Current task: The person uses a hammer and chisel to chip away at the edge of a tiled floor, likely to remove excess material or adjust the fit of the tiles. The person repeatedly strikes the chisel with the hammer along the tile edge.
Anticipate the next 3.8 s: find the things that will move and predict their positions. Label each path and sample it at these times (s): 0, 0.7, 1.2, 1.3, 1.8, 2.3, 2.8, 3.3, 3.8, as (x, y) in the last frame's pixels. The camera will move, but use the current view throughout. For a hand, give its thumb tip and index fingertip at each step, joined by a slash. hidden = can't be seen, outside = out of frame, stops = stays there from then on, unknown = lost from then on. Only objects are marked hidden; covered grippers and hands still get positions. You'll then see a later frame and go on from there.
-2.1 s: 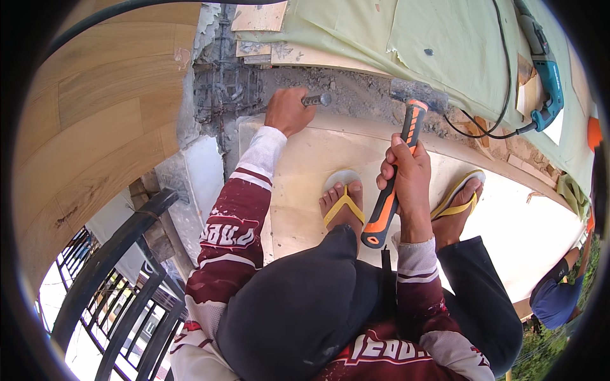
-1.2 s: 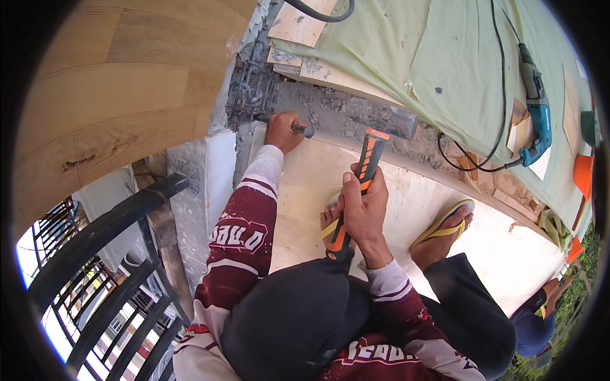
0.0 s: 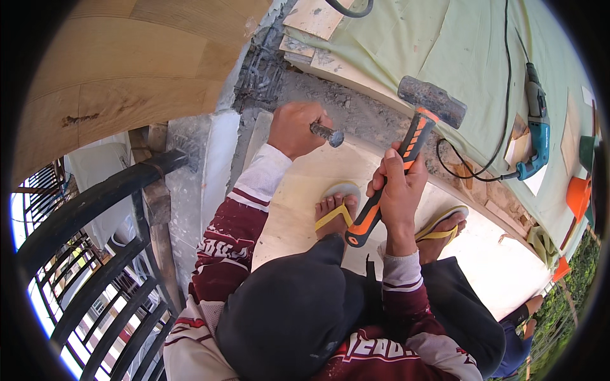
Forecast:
hammer with orange and black handle: (409, 152) (442, 181) (481, 198) (446, 200) (488, 217) (505, 223) (508, 209) (504, 207) (511, 199)
steel chisel: (313, 129) (284, 104) (281, 103) (281, 101) (282, 101) (281, 102) stops
left hand: (321, 128)/(323, 121) (298, 102)/(289, 103) (294, 102)/(287, 101) (294, 101)/(285, 101) (292, 101)/(282, 101) (293, 94)/(281, 101) stops
right hand: (392, 149)/(392, 147) (396, 173)/(399, 167) (427, 185)/(433, 173) (400, 177)/(404, 169) (400, 175)/(408, 166) (467, 165)/(455, 169) (517, 162)/(487, 180) (548, 175)/(514, 181) (527, 161)/(495, 162)

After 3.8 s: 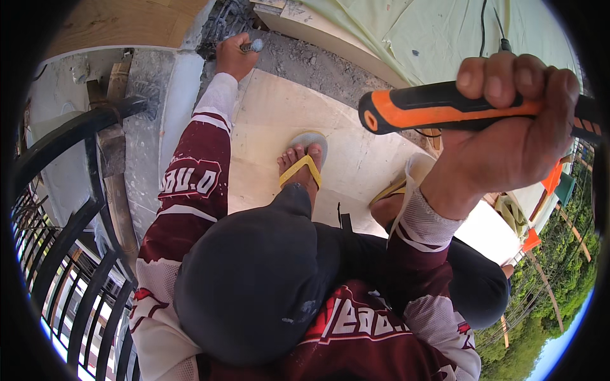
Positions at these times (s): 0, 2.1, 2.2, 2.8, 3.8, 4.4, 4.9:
hammer with orange and black handle: (505, 103) (428, 75) (445, 81) (360, 74) (288, 112) (317, 99) (302, 99)
left hand: (258, 45)/(243, 49) (254, 55)/(239, 61) (254, 56)/(239, 61) (255, 58)/(242, 62) (225, 136)/(211, 117) (220, 152)/(209, 135) (221, 143)/(212, 127)
right hand: (515, 66)/(483, 67) (359, 74)/(356, 86) (386, 67)/(377, 81) (328, 73)/(339, 84) (277, 120)/(289, 120) (296, 93)/(303, 99) (288, 94)/(295, 101)

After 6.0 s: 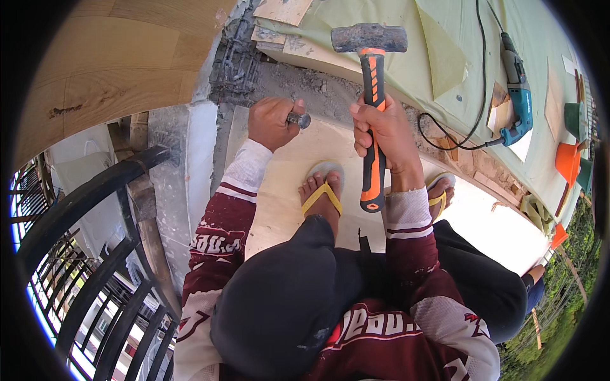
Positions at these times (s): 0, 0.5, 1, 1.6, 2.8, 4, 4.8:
hammer with orange and black handle: (375, 102) (392, 98) (393, 90) (400, 90) (394, 96) (401, 86) (410, 106)
steel chisel: (286, 116) (241, 107) (291, 113) (278, 92) (306, 84) (297, 91) (277, 96)
left hand: (300, 103)/(285, 118) (251, 89)/(244, 104) (302, 107)/(293, 115) (289, 84)/(280, 97) (315, 85)/(312, 83) (313, 88)/(309, 92) (294, 86)/(287, 93)
right hand: (352, 107)/(364, 107) (371, 101)/(381, 103) (373, 91)/(382, 93) (382, 88)/(389, 90) (376, 95)/(385, 98) (386, 85)/(394, 90) (390, 89)/(379, 111)

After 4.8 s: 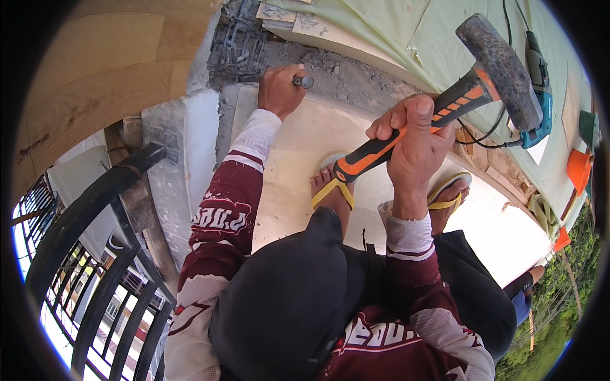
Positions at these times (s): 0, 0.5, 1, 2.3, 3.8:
hammer with orange and black handle: (444, 110) (316, 142) (311, 144) (398, 127) (481, 182)
steel chisel: (286, 80) (265, 78) (269, 83) (278, 81) (277, 81)
left hand: (305, 68)/(298, 76) (282, 67)/(270, 77) (285, 78)/(276, 81) (296, 76)/(288, 79) (287, 79)/(281, 78)
right hand: (424, 89)/(406, 111) (297, 137)/(305, 149) (296, 140)/(305, 151) (369, 114)/(367, 130) (464, 127)/(441, 145)

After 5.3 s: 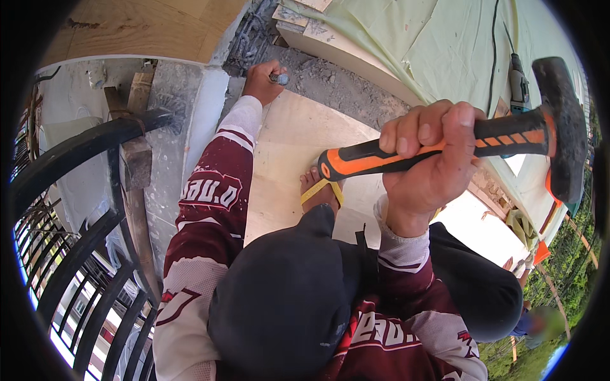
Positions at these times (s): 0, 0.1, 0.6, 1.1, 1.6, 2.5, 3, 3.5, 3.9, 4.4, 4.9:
hammer with orange and black handle: (481, 139) (445, 155) (406, 138) (369, 116) (413, 115) (436, 118) (437, 122) (435, 122) (439, 124) (437, 124) (415, 137)
steel chisel: (271, 77) (270, 77) (268, 79) (267, 80) (328, 96) (317, 77) (306, 93) stops
left hand: (285, 72)/(271, 77) (286, 72)/(272, 78) (285, 70)/(267, 78) (290, 68)/(274, 82) (350, 94)/(336, 95) (325, 83)/(325, 75) (313, 100)/(314, 95) (313, 104)/(313, 103) (313, 102)/(310, 99) (314, 99)/(310, 97) (316, 104)/(313, 100)
right hand: (451, 107)/(438, 124) (416, 106)/(400, 126) (364, 108)/(364, 123) (346, 112)/(352, 125) (397, 106)/(399, 116) (425, 109)/(426, 119) (427, 113)/(427, 121) (424, 113)/(426, 123) (429, 115)/(431, 125) (427, 115)/(428, 123) (413, 122)/(405, 128)

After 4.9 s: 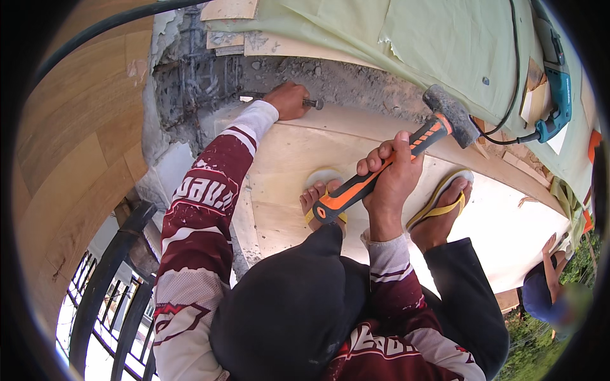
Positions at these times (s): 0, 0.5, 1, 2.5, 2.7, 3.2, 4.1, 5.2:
hammer with orange and black handle: (410, 150) (395, 164) (388, 152) (374, 155) (376, 159) (382, 152) (382, 154) (388, 156)
steel chisel: (291, 100) (293, 93) (287, 93) (286, 72) (299, 82) (283, 65) (288, 77) (294, 74)
left hand: (304, 108)/(303, 102) (306, 98)/(302, 92) (302, 98)/(299, 92) (296, 77)/(296, 69) (302, 88)/(305, 80) (292, 69)/(291, 61) (295, 79)/(297, 72) (297, 79)/(302, 69)
right hand: (405, 132)/(398, 137) (399, 148)/(395, 148) (384, 136)/(383, 139) (371, 136)/(371, 145) (374, 139)/(375, 147) (380, 135)/(381, 143) (381, 138)/(381, 144) (387, 139)/(386, 146)

